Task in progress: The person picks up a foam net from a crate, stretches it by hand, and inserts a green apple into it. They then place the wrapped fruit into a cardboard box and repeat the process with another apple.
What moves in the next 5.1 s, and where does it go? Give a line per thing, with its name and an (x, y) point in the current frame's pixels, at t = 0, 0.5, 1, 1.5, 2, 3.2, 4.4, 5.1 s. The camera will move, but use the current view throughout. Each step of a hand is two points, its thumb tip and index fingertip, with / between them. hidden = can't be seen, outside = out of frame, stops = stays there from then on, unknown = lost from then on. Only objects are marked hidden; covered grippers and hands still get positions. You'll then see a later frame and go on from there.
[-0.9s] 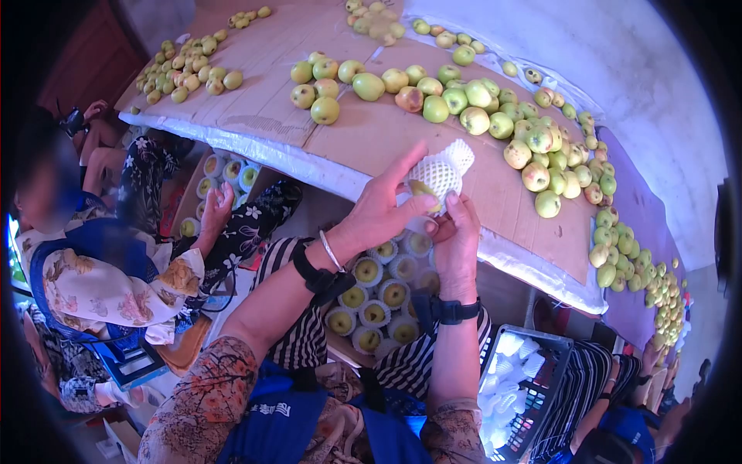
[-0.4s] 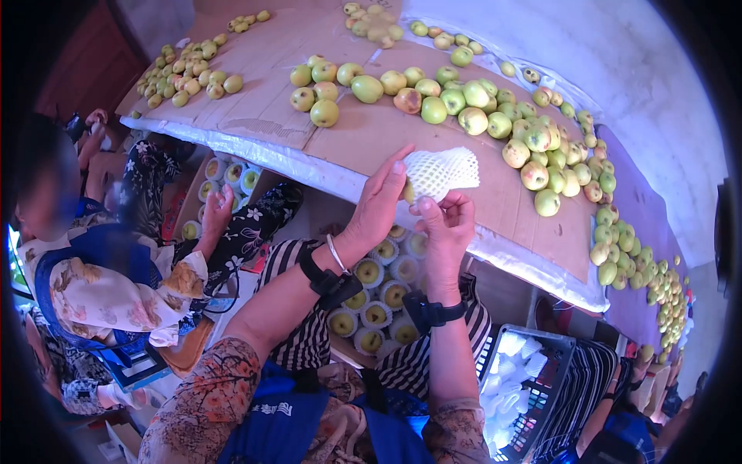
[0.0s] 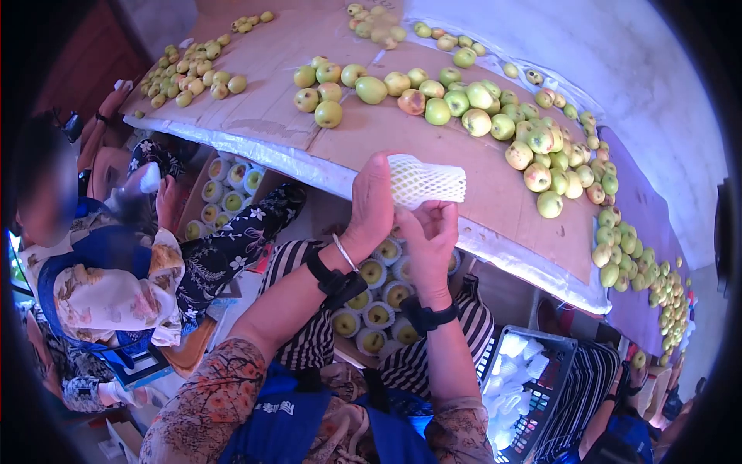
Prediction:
green apple: (402, 181) (403, 188) (408, 191) (408, 190) (412, 192) (410, 198) (405, 189) (400, 193)
white foam net: (423, 182) (420, 195) (423, 196) (416, 192) (417, 188) (406, 200) (403, 195) (394, 198)
left hand: (378, 156)/(402, 157) (386, 157)/(403, 163) (396, 166)/(408, 162) (400, 171)/(404, 159) (419, 187)/(415, 168) (390, 161)/(419, 170) (387, 160)/(414, 163) (380, 165)/(410, 165)
right hand: (400, 212)/(423, 205) (431, 210)/(450, 208) (435, 208)/(444, 207) (426, 224)/(433, 197) (411, 221)/(424, 186) (437, 213)/(441, 203) (421, 223)/(432, 205) (389, 227)/(451, 171)

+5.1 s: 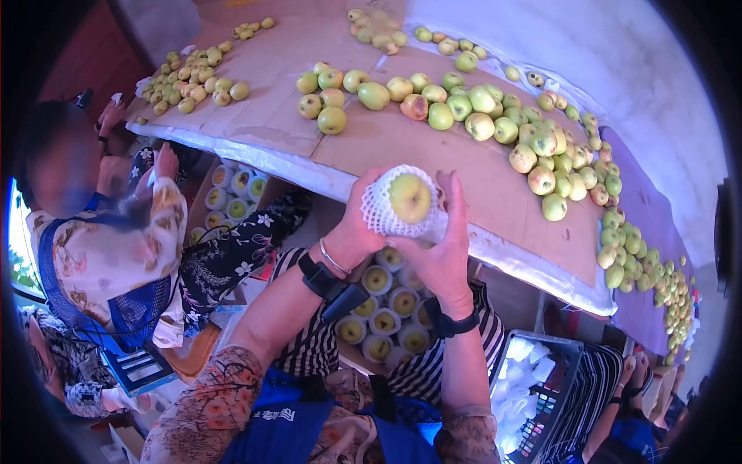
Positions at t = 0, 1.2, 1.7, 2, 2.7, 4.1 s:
green apple: (406, 198) (410, 261) (365, 317) (347, 324) stops
white foam net: (400, 203) (404, 257) (360, 318) (344, 325) stops
left hand: (385, 170)/(415, 170) (422, 249)/(426, 216) (378, 186)/(390, 191) (366, 181)/(378, 186) (369, 183)/(379, 184) (378, 186)/(388, 183)
right hand: (395, 232)/(456, 176) (402, 274)/(418, 221) (364, 331)/(372, 299) (345, 337)/(348, 305) (343, 330)/(360, 303) (345, 325)/(359, 304)

